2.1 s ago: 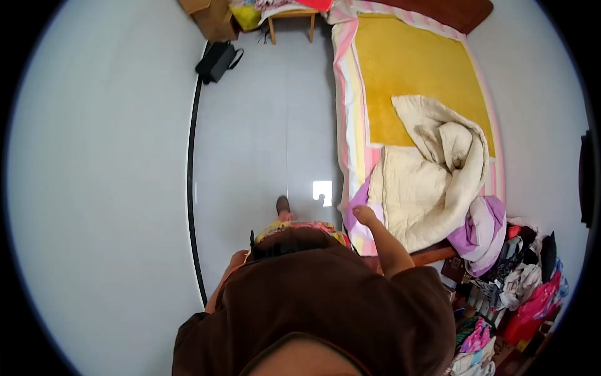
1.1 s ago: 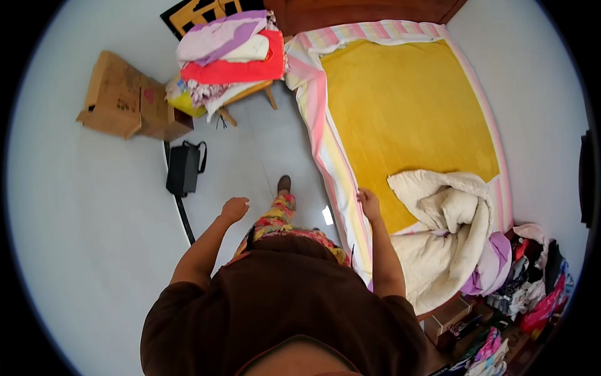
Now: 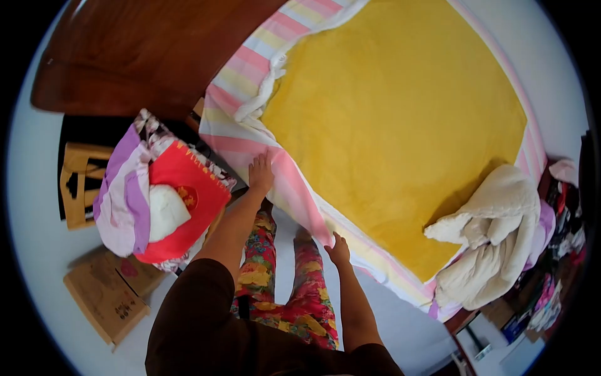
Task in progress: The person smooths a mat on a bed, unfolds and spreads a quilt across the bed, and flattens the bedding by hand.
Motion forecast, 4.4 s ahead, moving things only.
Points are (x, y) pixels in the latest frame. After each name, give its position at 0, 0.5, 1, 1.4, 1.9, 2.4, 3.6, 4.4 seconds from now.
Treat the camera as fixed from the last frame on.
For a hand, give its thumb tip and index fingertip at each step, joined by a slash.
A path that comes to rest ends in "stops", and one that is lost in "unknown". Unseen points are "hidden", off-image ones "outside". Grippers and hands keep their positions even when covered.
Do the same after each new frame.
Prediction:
yellow mat with white border: (390, 122) (390, 122) (380, 133) (419, 135) (384, 113) (405, 115) (391, 111) (389, 131)
left hand: (269, 169)/(267, 150) (227, 180)/(224, 179) (252, 110)/(252, 101) (349, 196)/(359, 181) (202, 91)/(198, 90) (257, 103)/(261, 91) (203, 97)/(203, 97) (230, 97)/(231, 87)
right hand: (326, 248)/(335, 232) (301, 240)/(306, 225) (295, 232)/(298, 229) (312, 210)/(307, 209) (321, 258)/(322, 255) (305, 237)/(310, 233) (293, 248)/(298, 245) (343, 238)/(347, 232)

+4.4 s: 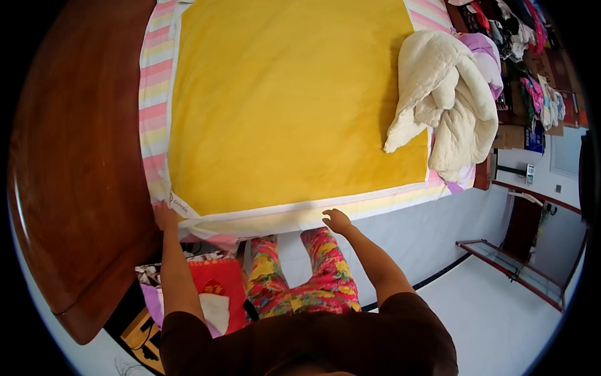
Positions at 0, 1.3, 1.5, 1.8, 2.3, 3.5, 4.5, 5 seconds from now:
yellow mat with white border: (291, 108) (284, 100) (284, 100) (284, 100) (284, 100) (297, 54) (291, 47) (291, 76)
left hand: (170, 209)/(165, 201) (299, 121)/(285, 96) (298, 115)/(283, 94) (290, 113)/(279, 93) (202, 20)/(190, 15) (246, 46)/(244, 48) outside (184, 40)/(176, 45)
right hand: (325, 220)/(325, 213) (359, 119)/(369, 103) (351, 92)/(358, 79) (325, 45)/(338, 44) (321, 40)/(334, 39) unknown

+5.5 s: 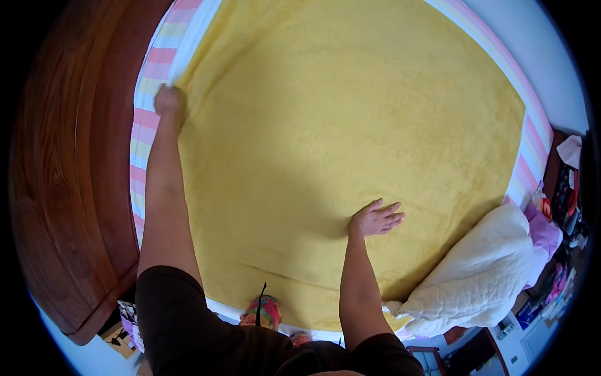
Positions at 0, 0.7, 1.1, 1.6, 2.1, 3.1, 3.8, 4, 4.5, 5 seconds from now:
yellow mat with white border: (333, 155) (324, 172) stops
cream quilt: (474, 273) (474, 273) (474, 273) (474, 273) (474, 273) (434, 328) outside outside (428, 371) outside
left hand: (169, 90)/(163, 89) (324, 244)/(320, 228) (329, 249)/(325, 234) (329, 257)/(327, 246) (333, 308)/(332, 304) (321, 337)/(320, 324) outside outside outside outside
right hand: (382, 200)/(401, 205) (383, 203)/(403, 208) (364, 228)/(384, 220) (359, 312)/(373, 310) (359, 320)/(373, 318) outside outside outside outside unknown

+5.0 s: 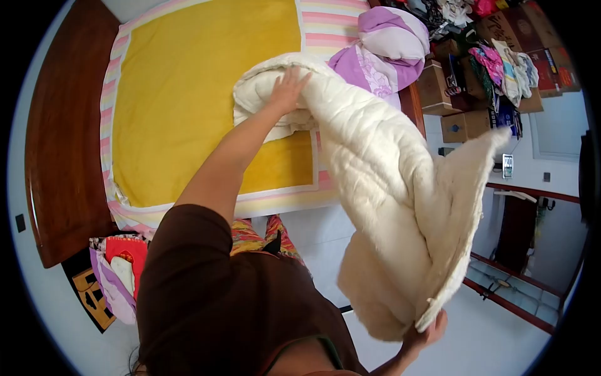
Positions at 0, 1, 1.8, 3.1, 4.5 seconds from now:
cream quilt: (380, 179) outside (213, 80) (241, 110) (193, 112)
right hand: (424, 312)/(430, 305) (487, 105)/(499, 96) (285, 103)/(282, 102) (352, 72)/(374, 76) (222, 171)/(228, 152)

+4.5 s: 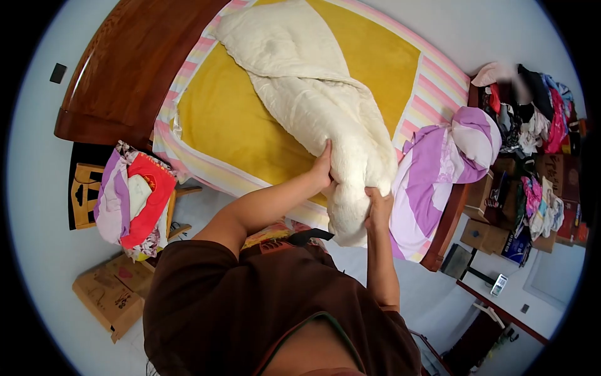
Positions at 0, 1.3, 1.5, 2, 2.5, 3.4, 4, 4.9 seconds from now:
cream quilt: (319, 108) (321, 174) (337, 177) (362, 167) (358, 173) (374, 168) (385, 170) (362, 161)
left hand: (329, 139)/(343, 148) (241, 166)/(241, 163) (295, 114)/(295, 107) (289, 162)/(298, 156) (266, 166)/(269, 158) (389, 233)/(396, 225) (393, 252)/(400, 246) (316, 172)/(313, 154)
right hand: (369, 190)/(374, 177) (373, 290)/(375, 287) (405, 289)/(406, 283) (398, 289)/(400, 285) (376, 307)/(379, 304) (393, 285)/(401, 283) (422, 276)/(413, 262) (375, 283)/(372, 280)

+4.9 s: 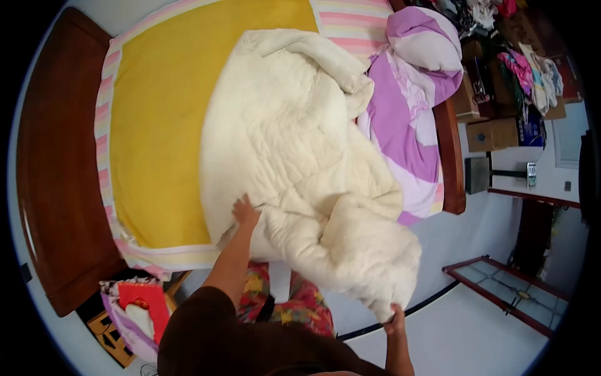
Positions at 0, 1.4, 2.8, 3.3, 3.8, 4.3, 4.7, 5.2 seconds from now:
cream quilt: (300, 169) (229, 256) hidden (126, 114) (200, 82) (180, 98) (125, 100) (146, 84)
left hand: (261, 211)/(245, 193) (83, 306)/(83, 308) unknown
right hand: (392, 305)/(390, 296) (438, 276)/(438, 267) unknown

